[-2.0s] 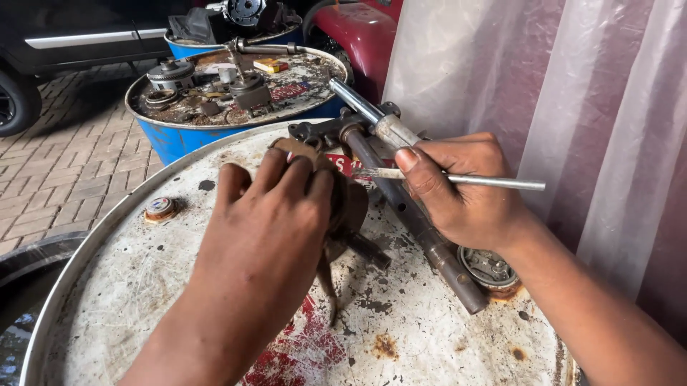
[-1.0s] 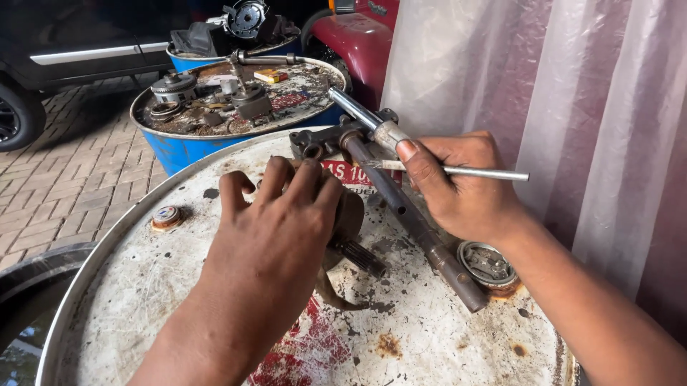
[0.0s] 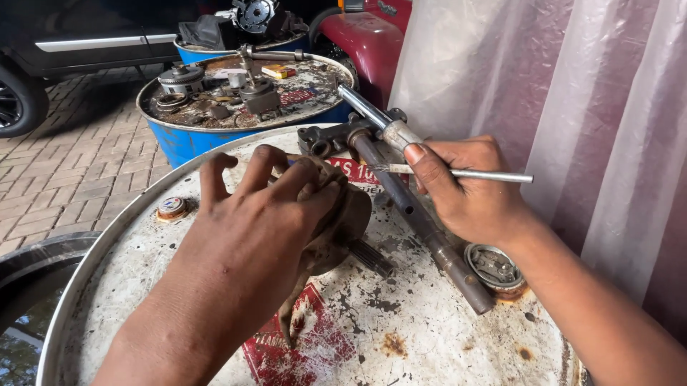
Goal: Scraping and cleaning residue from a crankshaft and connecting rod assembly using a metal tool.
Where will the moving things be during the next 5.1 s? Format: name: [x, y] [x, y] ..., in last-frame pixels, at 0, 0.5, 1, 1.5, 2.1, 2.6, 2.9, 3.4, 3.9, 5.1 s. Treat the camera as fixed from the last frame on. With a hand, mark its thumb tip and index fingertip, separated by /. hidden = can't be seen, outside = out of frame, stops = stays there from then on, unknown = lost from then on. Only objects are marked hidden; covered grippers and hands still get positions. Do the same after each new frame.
thin metal scraping tool: [449, 173] [447, 176] [442, 179] [442, 180] [440, 182] [440, 182] [440, 183] [433, 183] [433, 188] [429, 201]
dirty brown rag: [309, 236] [338, 200] [291, 254] [263, 281] [298, 262] [314, 268] [290, 245] [255, 206] [213, 191] [232, 199]
crankshaft with connecting rod: [341, 217] [347, 210] [345, 202] [345, 202] [351, 203] [350, 202] [345, 205] [328, 213] [291, 230] [312, 222]
left hand: [299, 234]/[332, 196] [326, 213]/[334, 197] [307, 241]/[272, 259] [279, 249]/[265, 280] [314, 230]/[285, 266] [306, 269]/[296, 259] [286, 267]/[271, 271] [256, 205]/[241, 228] [222, 199]/[220, 172] [258, 217]/[242, 210]
right hand: [411, 152]/[429, 195] [407, 157]/[419, 198] [402, 166]/[425, 202] [400, 167]/[431, 203] [398, 166]/[435, 200] [399, 164]/[438, 199] [399, 166]/[429, 203] [395, 169]/[430, 201] [389, 179]/[418, 211] [380, 194]/[417, 221]

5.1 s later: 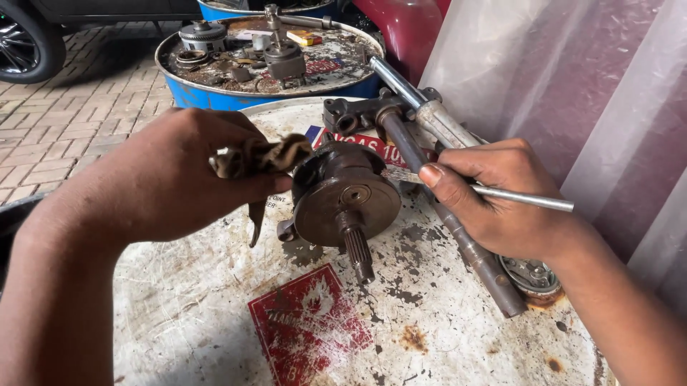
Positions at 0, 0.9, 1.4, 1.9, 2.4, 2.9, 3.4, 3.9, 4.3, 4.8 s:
thin metal scraping tool: [479, 190] [477, 208] [425, 248] [424, 253] [422, 250] [424, 246] [437, 243] [441, 240] [417, 263] [427, 255]
dirty brown rag: [258, 163] [292, 229] [292, 233] [288, 242] stops
left hand: [285, 186]/[267, 177] [296, 219]/[309, 212] [282, 218]/[295, 218] [288, 222]/[286, 227] [288, 224]/[283, 229] [293, 224]/[286, 230] [290, 226]/[281, 229] [300, 232]/[278, 230] [288, 229]/[284, 230] [295, 231]/[290, 229]
right hand: [424, 176]/[460, 211] [421, 190]/[474, 220] [378, 226]/[416, 241] [375, 216]/[401, 236] [375, 213]/[392, 231] [383, 217]/[393, 234] [388, 214]/[408, 235] [388, 207]/[421, 228] [382, 237]/[393, 251] [382, 221]/[395, 238]

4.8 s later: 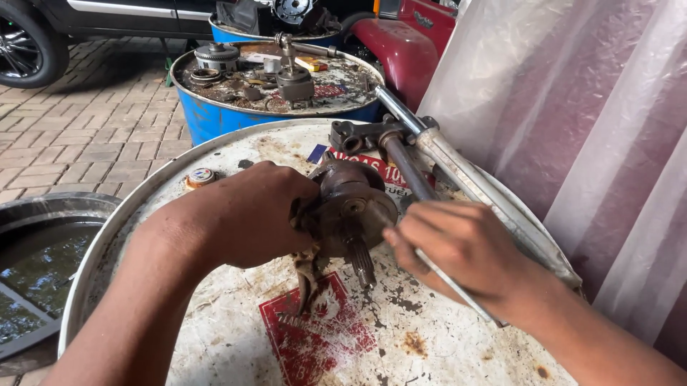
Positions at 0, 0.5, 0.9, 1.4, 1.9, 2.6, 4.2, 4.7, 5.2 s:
thin metal scraping tool: [430, 264] [434, 265] [424, 273] [434, 266] [428, 274] [423, 277] [429, 272] [437, 249] [427, 265]
left hand: [312, 238]/[306, 236] [307, 236]/[298, 237] [309, 239]/[303, 236] [308, 237]/[300, 236] [306, 242]/[300, 233] [303, 238]/[294, 240] [318, 233]/[299, 234] [279, 282]/[300, 278] [225, 301]/[253, 302]
right hand: [390, 231]/[401, 248] [385, 225]/[413, 247] [390, 246]/[400, 265] [383, 236]/[403, 251] [390, 246]/[401, 264] [376, 251]/[401, 264] [384, 246]/[398, 260] [394, 213]/[418, 233] [392, 230]/[402, 245]

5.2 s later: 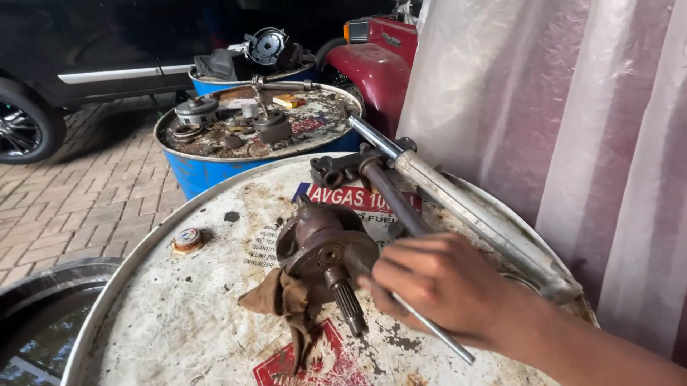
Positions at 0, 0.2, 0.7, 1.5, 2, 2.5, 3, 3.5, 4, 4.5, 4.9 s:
thin metal scraping tool: [412, 310] [412, 310] [410, 313] [401, 314] [395, 324] [399, 312] [401, 323] [394, 333] [397, 328] [427, 262] [422, 278]
dirty brown rag: [282, 302] [282, 302] [282, 302] [282, 302] [287, 320] [290, 324] [291, 326] [292, 330] [290, 331] [288, 329] [288, 321]
crankshaft with connecting rod: [325, 252] [325, 252] [325, 252] [325, 252] [322, 263] stops
left hand: outside/[234, 385] [202, 253]/[216, 257] [219, 251]/[230, 257] outside [292, 315]/[275, 302] [302, 312]/[274, 314] [296, 301]/[292, 289] [301, 300]/[293, 290] [300, 296]/[286, 289] [305, 303]/[304, 289] [306, 302]/[292, 287]
right hand: [370, 278]/[385, 291] [362, 275]/[386, 290] [359, 277]/[386, 290] [357, 279]/[378, 293] [345, 293]/[371, 302] [349, 288]/[373, 300] [349, 295]/[376, 307] [342, 306]/[368, 318] [342, 301]/[373, 315] [362, 242]/[386, 255] [358, 248]/[384, 256]

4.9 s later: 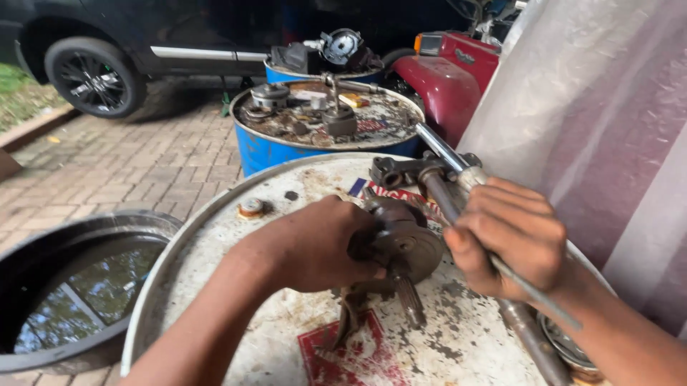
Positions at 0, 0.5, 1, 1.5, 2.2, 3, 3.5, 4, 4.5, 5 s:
thin metal scraping tool: [506, 270] [491, 273] [497, 265] [491, 239] [481, 247] [471, 274] [482, 277] [473, 275] [497, 262] [484, 264]
crankshaft with connecting rod: [399, 241] [399, 244] [402, 245] [400, 246] [395, 244] [395, 245] [393, 245] [392, 243] [386, 243] [384, 243]
left hand: [373, 274]/[361, 259] [376, 271]/[359, 265] [371, 278]/[345, 265] [364, 275]/[346, 267] [354, 270]/[347, 274] [353, 275]/[350, 272] [352, 278]/[343, 267] [352, 278]/[340, 270] [348, 280]/[341, 269] [346, 280]/[337, 269]
right hand: [450, 229]/[465, 246] [441, 249]/[449, 264] [464, 243]/[454, 253] [434, 230]/[452, 245] [422, 254]/[435, 263] [414, 271]/[459, 278] [419, 275]/[450, 281] [424, 268]/[465, 285] [424, 256]/[451, 271] [414, 255]/[443, 261]

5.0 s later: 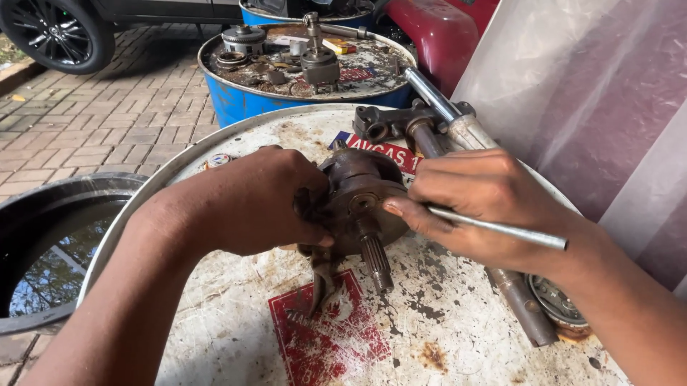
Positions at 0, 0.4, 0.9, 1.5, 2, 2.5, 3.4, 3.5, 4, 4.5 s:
thin metal scraping tool: [470, 221] [450, 240] [474, 203] [468, 201] [482, 214] [548, 177] [547, 189] [553, 197] [602, 141] [544, 174]
dirty brown rag: [318, 250] [317, 251] [318, 249] [317, 251] [318, 250] [350, 200] [372, 217] [369, 230] [343, 208] [290, 203]
crankshaft with connecting rod: [360, 199] [356, 201] [359, 200] [357, 200] [359, 200] [385, 209] stops
left hand: [317, 240]/[306, 229] [316, 243]/[310, 232] [318, 243]/[309, 229] [314, 242]/[306, 231] [317, 245]/[295, 229] [377, 195]/[386, 181] [415, 215]/[377, 246] [413, 218]/[377, 247] [376, 178]/[345, 200] [342, 153]/[277, 175]
right hand: [391, 211]/[424, 218] [385, 235]/[415, 242] [396, 210]/[413, 213] [394, 210]/[433, 221] [392, 206]/[418, 212] [444, 177]/[452, 202] [441, 184]/[457, 211] [446, 193]/[452, 212] [530, 121]/[523, 157] [445, 189]/[450, 195]

